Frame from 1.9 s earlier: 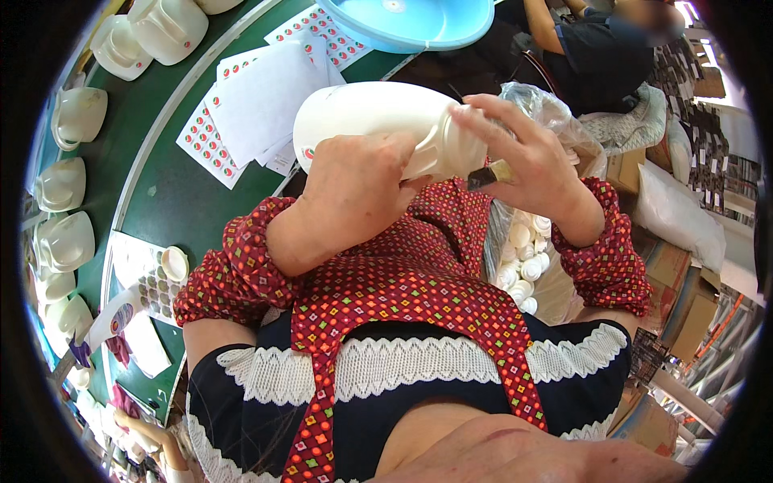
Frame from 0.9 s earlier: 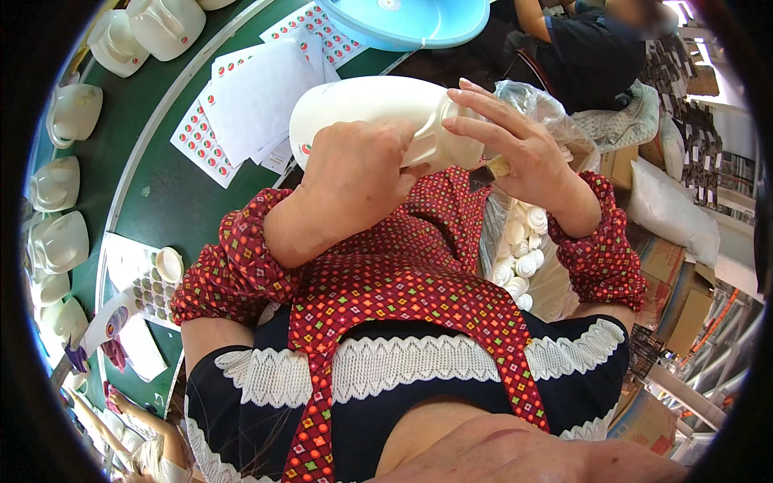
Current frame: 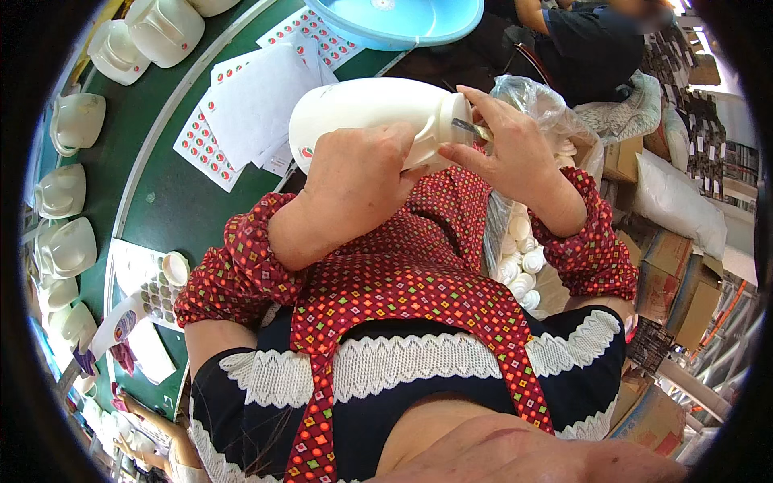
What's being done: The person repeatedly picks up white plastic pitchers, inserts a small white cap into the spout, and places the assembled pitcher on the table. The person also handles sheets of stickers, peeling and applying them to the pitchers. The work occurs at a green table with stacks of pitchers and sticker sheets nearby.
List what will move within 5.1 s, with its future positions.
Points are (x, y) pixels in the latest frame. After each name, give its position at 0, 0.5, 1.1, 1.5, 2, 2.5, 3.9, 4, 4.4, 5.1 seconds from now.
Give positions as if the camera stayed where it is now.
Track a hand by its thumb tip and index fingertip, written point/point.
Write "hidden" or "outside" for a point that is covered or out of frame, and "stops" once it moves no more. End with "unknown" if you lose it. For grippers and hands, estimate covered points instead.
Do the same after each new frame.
white plastic pitcher: (372, 126) (342, 110) (190, 126) (99, 101) (165, 96) stops
white plastic pitcher: (77, 121) (77, 121) (77, 121) (77, 121) (77, 121) (77, 121) (77, 121) (77, 121) (74, 113) (280, 172)
white screw cap: (457, 127) (427, 93) (186, 54) (72, 101) hidden hidden hidden hidden hidden hidden
small scraper blade: (471, 129) (444, 113) (354, 69) (344, 113) (266, 82) (275, 77) (271, 46) (269, 46) (281, 44) (342, 147)
red and green logo sticker: hidden hidden hidden hidden hidden (255, 96) (262, 67) (260, 66) (268, 64) (337, 181)
bunch of blank white backing sheets: (260, 103) (260, 103) (260, 103) (260, 103) (263, 122) (312, 108) (267, 116) stops
left hand: (415, 169)/(405, 143) (399, 146)/(384, 116) (197, 131)/(206, 132) (102, 102)/(109, 108) (247, 130)/(227, 110) (332, 144)/(307, 102) (105, 135)/(81, 148) (68, 141)/(46, 174) (75, 118)/(80, 124) (215, 106)/(230, 94)
right hand: (451, 163)/(451, 87) (414, 123)/(419, 53) (347, 99)/(367, 71) (358, 110)/(353, 103) (271, 78)/(273, 70) (276, 78)/(281, 68) (258, 58)/(283, 50) (255, 54)/(281, 52) (266, 53)/(296, 59) (325, 162)/(352, 153)

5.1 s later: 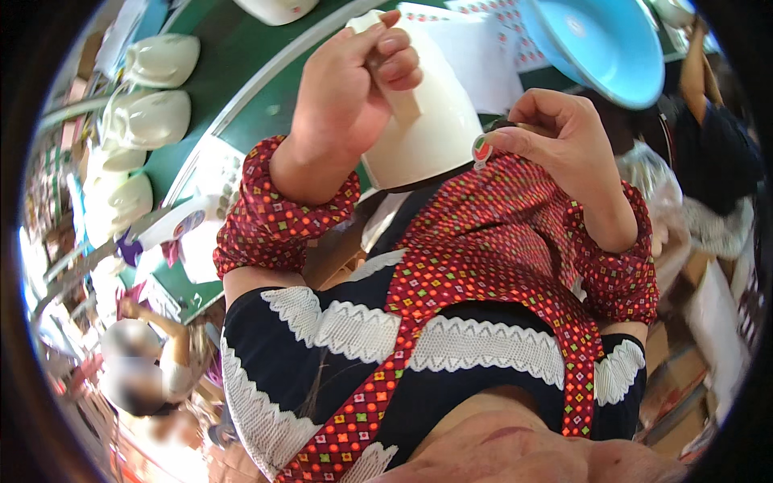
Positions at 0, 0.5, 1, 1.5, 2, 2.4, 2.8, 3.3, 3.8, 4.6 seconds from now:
white plastic pitcher: (417, 111) (495, 142) (493, 143) (493, 143) (496, 145) (495, 146) (504, 149) (670, 269) (664, 256) (554, 169)
small scraper blade: (507, 124) (537, 159) (526, 160) (527, 165) (541, 133) (537, 150) (531, 138) hidden hidden (633, 230)
red and green logo sticker: (482, 150) (504, 169) (493, 170) (495, 174) (494, 175) (497, 172) (484, 168) (423, 147) hidden hidden
left hand: (374, 20)/(395, 13) (513, 65)/(526, 65) (515, 65)/(527, 67) (518, 70)/(528, 70) (526, 76)/(530, 73) (525, 75)/(531, 73) (518, 80)/(520, 70) (481, 54)/(476, 78) (499, 126)/(493, 91) (545, 193)/(549, 155)
right hand: (489, 134)/(510, 132) (516, 162)/(537, 163) (506, 165)/(531, 163) (499, 168)/(538, 163) (495, 165)/(547, 136) (493, 196)/(525, 136) (492, 161)/(513, 123) (593, 221)/(590, 217) (548, 218)/(556, 208) (594, 217)/(654, 175)

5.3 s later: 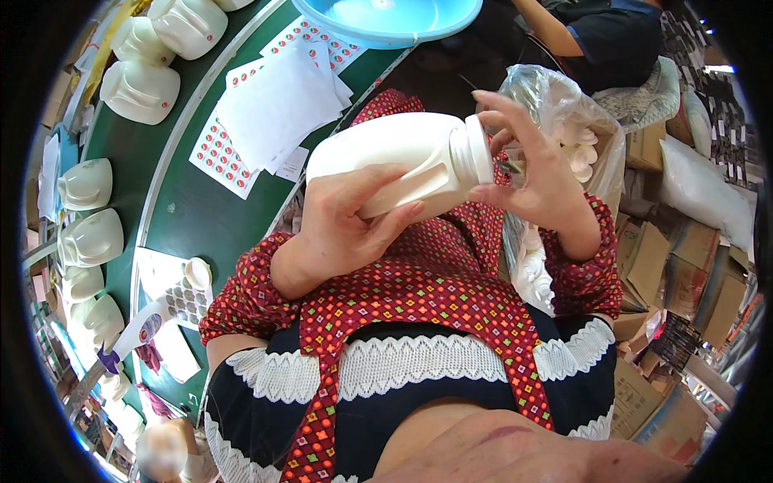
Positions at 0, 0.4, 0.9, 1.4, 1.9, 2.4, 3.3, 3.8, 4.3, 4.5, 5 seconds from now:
white plastic pitcher: (393, 165) (397, 165) (400, 170) (412, 171) (364, 177) (345, 194) (98, 135) (93, 121) (93, 121) hidden hidden
white screw cap: (476, 153) (477, 159) (477, 160) (477, 164) (454, 147) (412, 101) (71, 137) hidden hidden hidden hidden
small scraper blade: (505, 167) (503, 199) (502, 149) (503, 185) (471, 177) (419, 107) (356, 85) (334, 79) (356, 102) (364, 111) (380, 130)
bunch of blank white backing sheets: (275, 106) (275, 106) (275, 106) (275, 106) (275, 106) (275, 106) (275, 106) (275, 106) (288, 119) (240, 133) (294, 371)
left hand: (415, 205)/(410, 169) (421, 206)/(413, 174) (426, 209)/(418, 175) (419, 207)/(412, 179) (374, 186)/(376, 178) (421, 227)/(411, 215) (96, 139)/(98, 137) (142, 130)/(123, 145) (267, 125)/(250, 103) (220, 147)/(222, 141) (285, 393)/(281, 396)
right hand: (465, 194)/(475, 110) (492, 180)/(454, 147) (471, 207)/(476, 107) (473, 210)/(458, 122) (445, 199)/(420, 128) (398, 118)/(405, 72) (350, 138)/(348, 131) (328, 99)/(340, 81) (345, 115)/(359, 105) (359, 124)/(362, 112) (371, 133)/(373, 125)

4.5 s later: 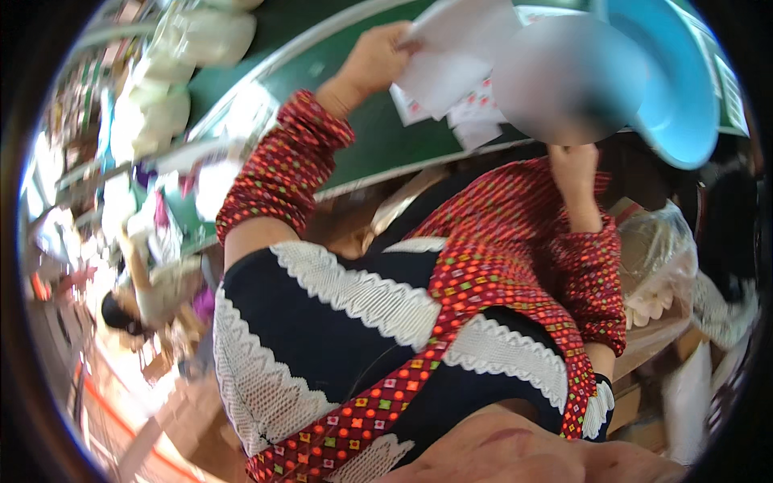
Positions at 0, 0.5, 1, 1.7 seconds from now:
small scraper blade: (561, 126) (553, 145) (575, 143) (579, 130)
bunch of blank white backing sheets: (453, 54) (306, 270) (369, 296) hidden
left hand: (420, 49)/(421, 43) (285, 284)/(278, 284) (346, 286)/(344, 292) (452, 127)/(454, 118)
right hand: (549, 131)/(557, 124) (544, 141)/(549, 136) (564, 140)/(572, 137) (560, 128)/(574, 128)

